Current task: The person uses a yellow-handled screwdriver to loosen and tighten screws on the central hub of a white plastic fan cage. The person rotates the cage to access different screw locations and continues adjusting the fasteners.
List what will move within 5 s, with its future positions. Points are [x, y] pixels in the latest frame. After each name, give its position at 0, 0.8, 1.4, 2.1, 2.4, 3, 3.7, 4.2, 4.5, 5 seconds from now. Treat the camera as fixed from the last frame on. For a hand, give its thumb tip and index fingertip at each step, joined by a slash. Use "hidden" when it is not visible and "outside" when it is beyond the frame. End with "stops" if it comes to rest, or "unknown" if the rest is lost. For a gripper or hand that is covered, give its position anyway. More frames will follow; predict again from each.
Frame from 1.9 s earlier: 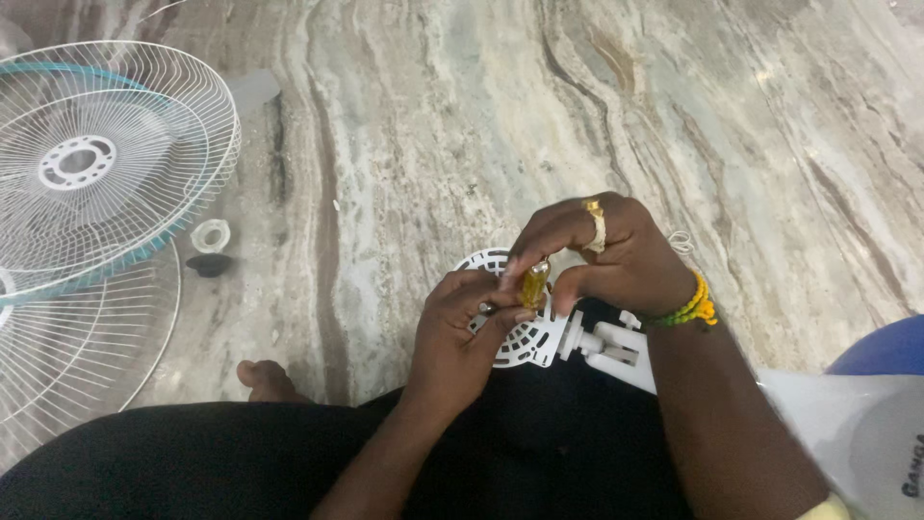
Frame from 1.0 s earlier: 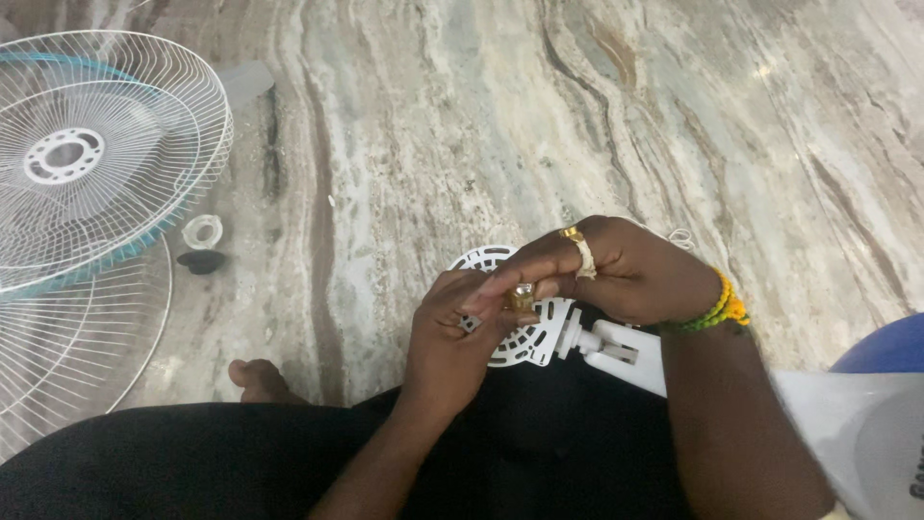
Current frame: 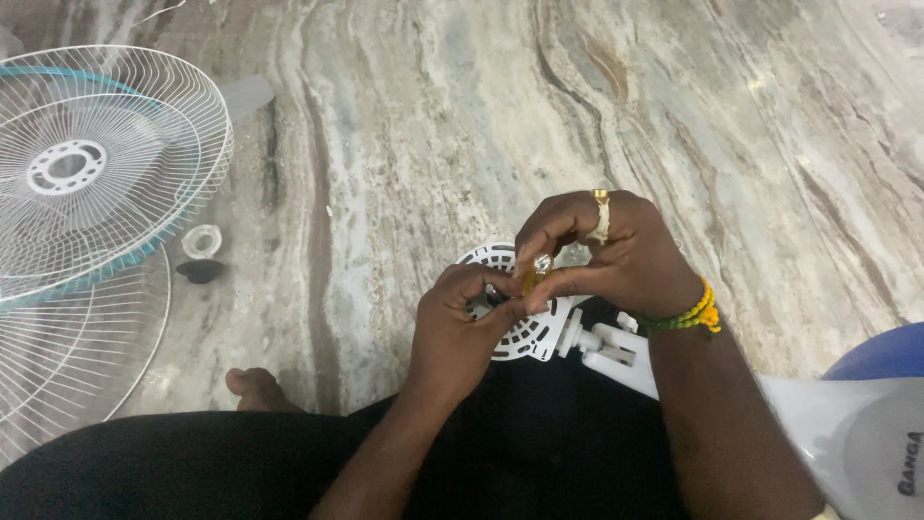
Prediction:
yellow-handled screwdriver: [534, 277] [529, 275] [533, 272] [527, 274] [530, 273] [527, 266] [525, 271] [526, 274] [527, 269] [521, 261]
right hand: [532, 302]/[528, 260] [530, 295]/[525, 268] [547, 270]/[534, 250] [539, 266]/[512, 251] [538, 271]/[523, 252] [525, 291]/[529, 246] [526, 285]/[518, 252] [536, 276]/[506, 242] [529, 273]/[517, 252] [510, 289]/[514, 245]

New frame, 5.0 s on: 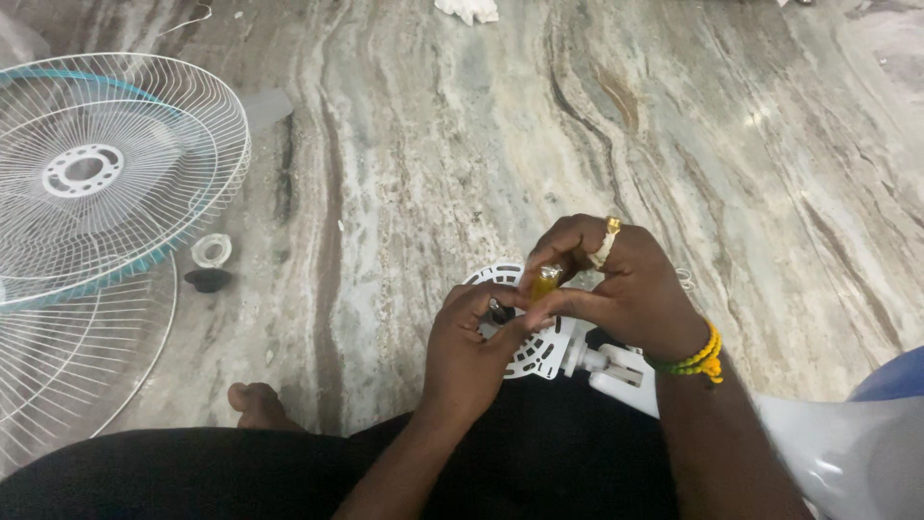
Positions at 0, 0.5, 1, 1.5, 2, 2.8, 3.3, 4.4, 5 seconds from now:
right hand: [531, 314]/[536, 270] [559, 288]/[539, 263] [557, 291]/[537, 238] [555, 303]/[549, 270] [560, 280]/[545, 261] [557, 277]/[535, 260] [549, 281]/[527, 265] [547, 304]/[552, 260] [552, 277]/[532, 252]

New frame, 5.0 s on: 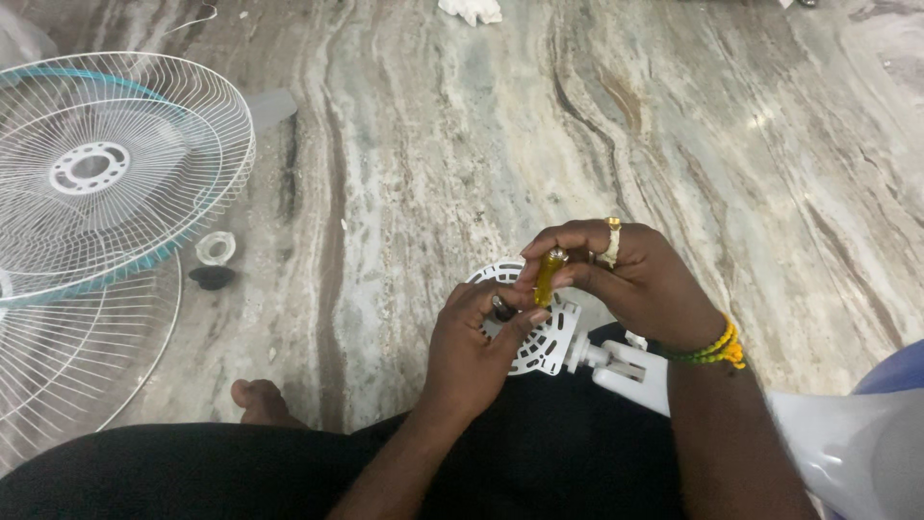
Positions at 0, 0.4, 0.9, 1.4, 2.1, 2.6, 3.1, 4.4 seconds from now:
right hand: [554, 277]/[534, 252] [556, 279]/[548, 256] [553, 299]/[547, 267] [573, 272]/[537, 245] [553, 278]/[553, 253] [573, 276]/[542, 250] [563, 283]/[535, 265] [562, 275]/[533, 256]

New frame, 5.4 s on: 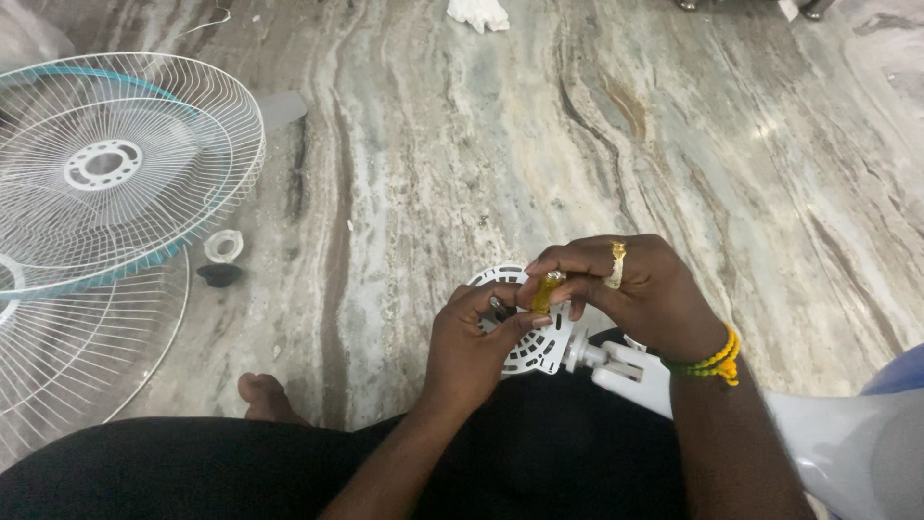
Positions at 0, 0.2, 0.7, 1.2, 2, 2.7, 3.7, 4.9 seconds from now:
right hand: [561, 290]/[541, 261] [555, 291]/[542, 262] [541, 301]/[550, 262] [559, 278]/[527, 235] [556, 268]/[522, 240] [554, 280]/[528, 266] [555, 285]/[536, 259] [561, 275]/[538, 260]

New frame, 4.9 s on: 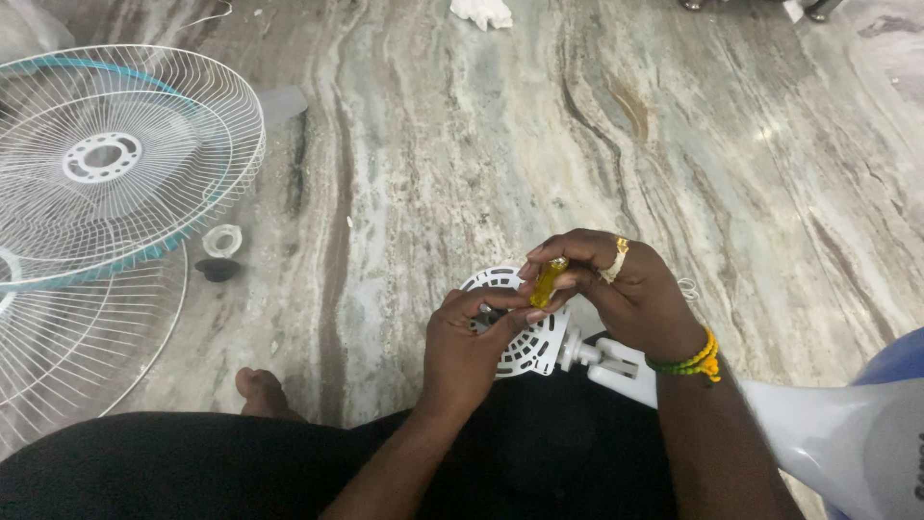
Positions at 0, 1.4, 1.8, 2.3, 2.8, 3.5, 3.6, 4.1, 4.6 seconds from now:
right hand: [558, 273]/[536, 257] [558, 280]/[533, 263] [550, 280]/[528, 262] [550, 283]/[523, 268] [548, 277]/[516, 245] [551, 282]/[533, 265] [552, 281]/[533, 263] [543, 285]/[539, 261] [550, 278]/[518, 250]

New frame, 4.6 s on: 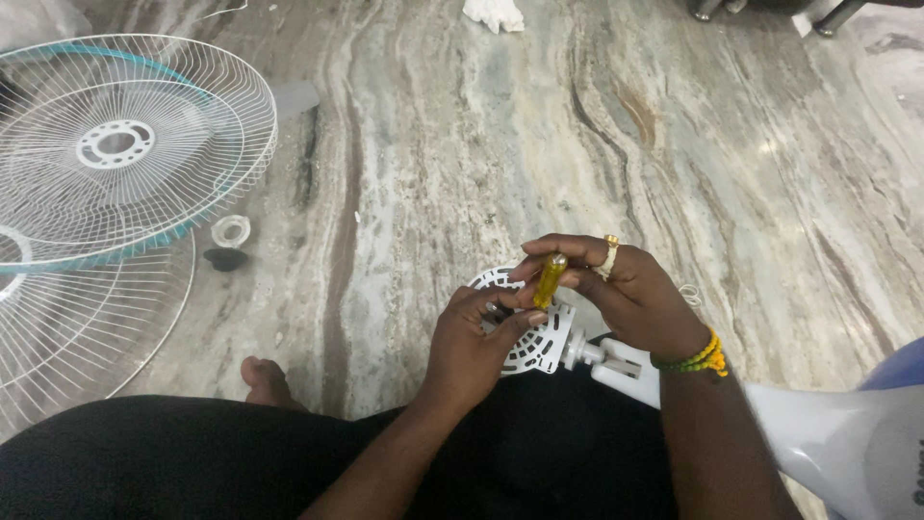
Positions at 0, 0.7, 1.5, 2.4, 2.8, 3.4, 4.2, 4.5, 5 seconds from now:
yellow-handled screwdriver: [546, 285] [548, 284] [543, 288] [542, 289] [568, 268] [595, 238] [607, 196] [552, 212] [556, 237]
white fan body with slotted motor housing: [515, 319] [516, 319] [513, 321] [513, 321] [515, 319] [515, 319] [537, 325] [538, 325] [546, 341]
left hand: [540, 318]/[533, 311] [539, 320]/[534, 311] [539, 321]/[531, 316] [537, 322]/[528, 320] [536, 323]/[535, 300] [526, 325]/[508, 268] [543, 343]/[526, 303] [544, 340]/[522, 294] [552, 358]/[526, 284]
right hand: [559, 276]/[529, 248] [555, 284]/[546, 256] [559, 282]/[526, 258] [554, 283]/[534, 265] [584, 248]/[581, 227] [627, 208]/[626, 192] [648, 149]/[627, 140] [556, 167]/[541, 173] [576, 201]/[558, 202]

